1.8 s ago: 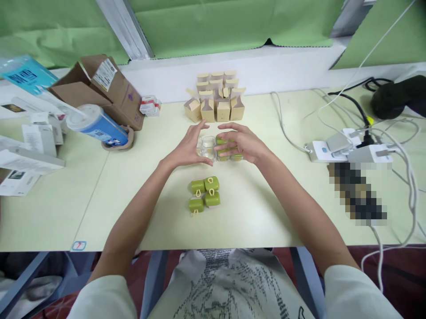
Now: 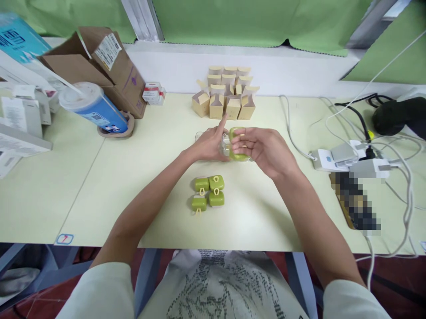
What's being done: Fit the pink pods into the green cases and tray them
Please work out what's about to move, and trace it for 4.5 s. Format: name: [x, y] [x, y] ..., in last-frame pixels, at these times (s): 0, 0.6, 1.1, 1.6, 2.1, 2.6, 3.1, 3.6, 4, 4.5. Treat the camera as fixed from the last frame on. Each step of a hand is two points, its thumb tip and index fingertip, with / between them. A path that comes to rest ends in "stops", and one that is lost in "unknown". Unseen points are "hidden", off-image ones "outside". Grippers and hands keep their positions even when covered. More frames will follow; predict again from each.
green case with yellow loop: [236, 134] [229, 183] [235, 182] stops
green case with yellow loop: [238, 153] [232, 200] [235, 198] stops
green case with yellow loop: [243, 139] [243, 139] [243, 139] [243, 139] [244, 136] [248, 133] [246, 185] [248, 191] stops
green case with yellow loop: [246, 153] [246, 153] [246, 153] [246, 153] [248, 151] [253, 149] [250, 204] [255, 205] stops
left hand: [230, 162]/[230, 112] [243, 155]/[239, 112] [246, 168]/[248, 112] [245, 162]/[247, 106] [244, 161]/[248, 106] [243, 160]/[246, 108] [245, 165]/[251, 112] [256, 161]/[262, 110] stops
right hand: [241, 139]/[236, 137] [231, 190]/[228, 181] [254, 138]/[250, 129] [249, 141]/[246, 126] [243, 139]/[242, 137] [257, 135]/[253, 131] [253, 193]/[247, 185] [274, 135]/[270, 121] [266, 139]/[263, 120] [263, 139]/[257, 133]

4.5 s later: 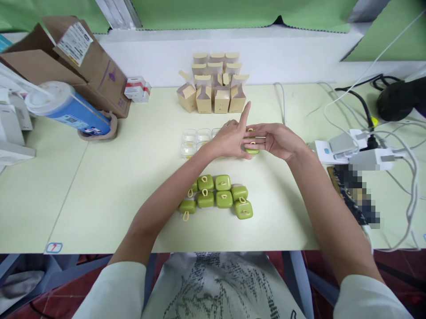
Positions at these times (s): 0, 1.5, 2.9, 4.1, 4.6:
green case with yellow loop: [244, 209] [247, 218] [237, 177] stops
green case with yellow loop: [250, 132] [259, 185] stops
green case with yellow loop: [252, 148] [264, 211] stops
left hand: [250, 158]/[251, 104] [244, 240]/[251, 233] [194, 138]/[196, 131] [199, 139]/[204, 142] [192, 139]/[196, 130]
right hand: [253, 134]/[247, 128] [288, 203]/[278, 194] [250, 140]/[241, 132] unknown

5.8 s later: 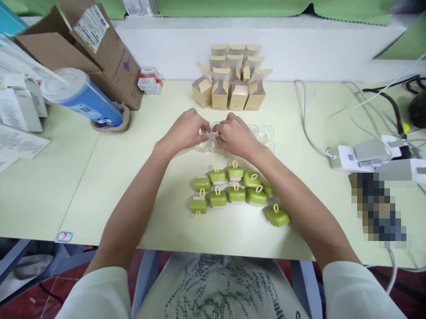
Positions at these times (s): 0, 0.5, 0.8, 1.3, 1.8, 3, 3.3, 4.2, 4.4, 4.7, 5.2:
left hand: [205, 136]/[209, 135] [204, 135]/[207, 137] [204, 137]/[206, 134] [203, 135]/[206, 137] [205, 135]/[206, 136] [204, 135]/[205, 133] [204, 136]/[207, 137] [205, 135]/[206, 137] [205, 136]/[205, 137] [203, 132]/[203, 132] [202, 191]/[210, 175]
right hand: [220, 136]/[215, 132] [216, 136]/[214, 134] [232, 130]/[226, 128] [237, 135]/[231, 138] [236, 135]/[230, 136] [268, 132]/[260, 127] [268, 139]/[260, 141] [262, 138]/[261, 140] unknown

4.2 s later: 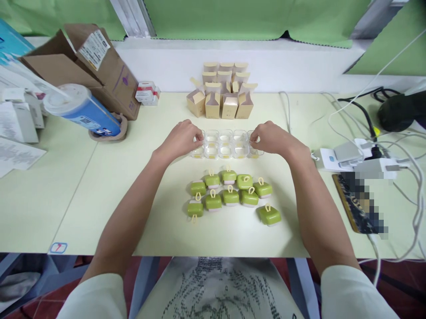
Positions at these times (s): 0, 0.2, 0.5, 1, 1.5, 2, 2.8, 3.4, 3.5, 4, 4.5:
green case with yellow loop: [198, 188] [198, 188] [198, 188] [198, 186] [234, 132] [224, 136] [220, 145] stops
pink pod: hidden hidden hidden hidden [244, 141] [232, 141] [231, 145] stops
left hand: [199, 142]/[201, 144] [199, 143]/[200, 144] [198, 139]/[197, 139] [198, 195]/[206, 180] [234, 135]/[231, 125] [225, 141]/[232, 136] [219, 151]/[227, 155] [218, 150]/[232, 142] [219, 151]/[234, 143] [221, 147]/[231, 148] [221, 146]/[232, 141]

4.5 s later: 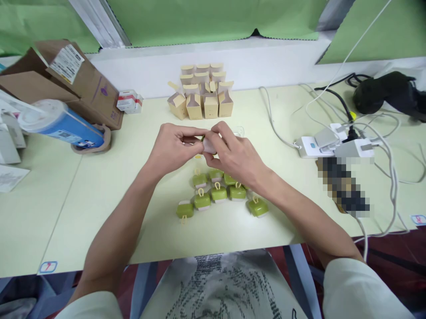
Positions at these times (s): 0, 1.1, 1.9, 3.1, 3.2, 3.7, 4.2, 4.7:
green case with yellow loop: [202, 142] [208, 137] [206, 137] [180, 173] [180, 174] [177, 170] [181, 176] [186, 169]
green case with yellow loop: [199, 180] [199, 180] [199, 180] [199, 180] [199, 180] [199, 180] [199, 177] [215, 130]
pink pod: [209, 144] [216, 142] [215, 140] [251, 134] stops
pink pod: hidden hidden hidden [201, 185] [201, 185] [205, 174] [211, 160] [218, 139]
left hand: [201, 145]/[211, 139] [212, 149]/[220, 126] [209, 151]/[220, 124] [168, 172]/[173, 172] [169, 173]/[175, 174] [168, 171]/[171, 169] [170, 168]/[180, 172] [182, 155]/[190, 153]
right hand: [213, 143]/[208, 139] [217, 140]/[215, 140] [210, 145]/[210, 134] [251, 141]/[249, 132] [253, 140]/[252, 127] [199, 182]/[192, 177] [199, 184]/[198, 179] [219, 135]/[211, 124]

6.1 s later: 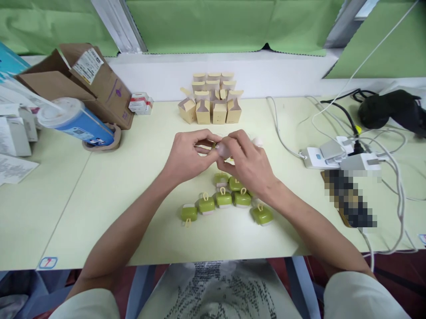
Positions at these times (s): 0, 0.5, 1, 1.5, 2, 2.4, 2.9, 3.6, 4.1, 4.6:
green case with yellow loop: [216, 147] [213, 143] [208, 171] [211, 170] [212, 163] [204, 166] stops
green case with yellow loop: [221, 180] [221, 180] [221, 180] [221, 180] [221, 180] hidden hidden [219, 179] [224, 151] [215, 142]
pink pod: [223, 150] [268, 110] [269, 142] [267, 141] [267, 141] [267, 141] [267, 141] [267, 141] hidden hidden
pink pod: [222, 185] [222, 185] [222, 185] [222, 185] [222, 185] hidden hidden hidden [225, 159] [225, 143]
left hand: [216, 152]/[223, 145] [218, 156]/[217, 140] [201, 175]/[204, 170] [206, 176]/[207, 167] [209, 168]/[204, 155] [185, 174]/[179, 174] [183, 171]/[180, 171] [191, 171]/[182, 174] [213, 162]/[220, 153] [221, 153]/[223, 135]
right hand: [224, 150]/[219, 146] [265, 112]/[263, 105] [265, 142]/[266, 141] [264, 129]/[262, 124] [211, 168]/[203, 163] [213, 167]/[204, 167] [205, 170]/[204, 169] [224, 178]/[218, 174] [224, 158]/[225, 150] [221, 151]/[216, 138]

